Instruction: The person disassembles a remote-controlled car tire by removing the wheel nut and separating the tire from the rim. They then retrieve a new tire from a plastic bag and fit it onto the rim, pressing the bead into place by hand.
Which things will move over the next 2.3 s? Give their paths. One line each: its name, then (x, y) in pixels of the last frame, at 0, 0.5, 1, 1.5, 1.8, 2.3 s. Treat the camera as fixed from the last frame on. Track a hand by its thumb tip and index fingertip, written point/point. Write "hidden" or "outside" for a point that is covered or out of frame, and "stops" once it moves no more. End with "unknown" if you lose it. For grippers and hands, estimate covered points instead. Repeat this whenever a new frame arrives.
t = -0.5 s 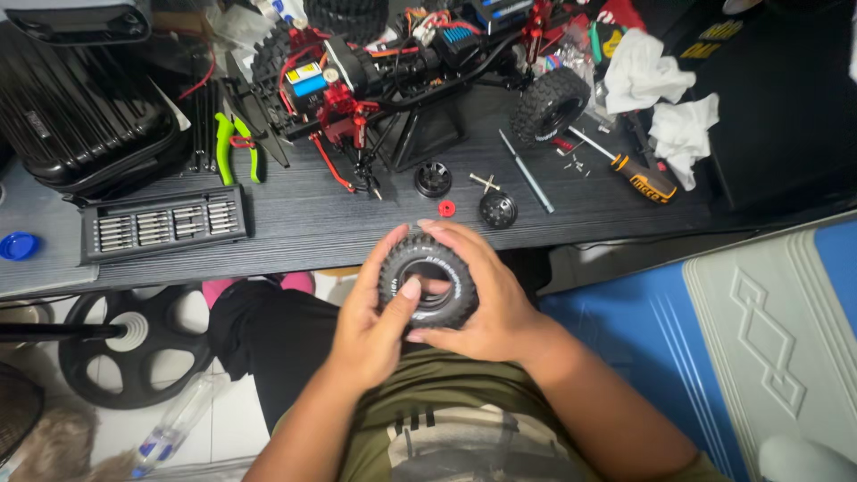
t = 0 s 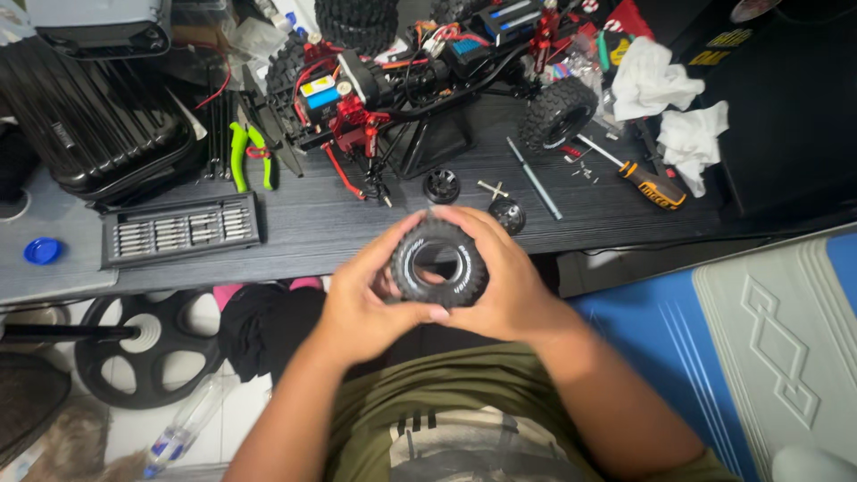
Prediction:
black rubber RC tire with white lettering: (438, 265) (422, 242) (433, 246) (448, 258) (448, 252) (453, 251)
left hand: (442, 316)/(419, 215) (419, 289)/(398, 196) (430, 295)/(413, 202) (429, 302)/(418, 215) (434, 297)/(419, 214) (449, 300)/(431, 201)
right hand: (435, 311)/(448, 216) (430, 304)/(457, 201) (441, 294)/(450, 196) (438, 308)/(462, 204) (426, 291)/(455, 199) (456, 300)/(464, 201)

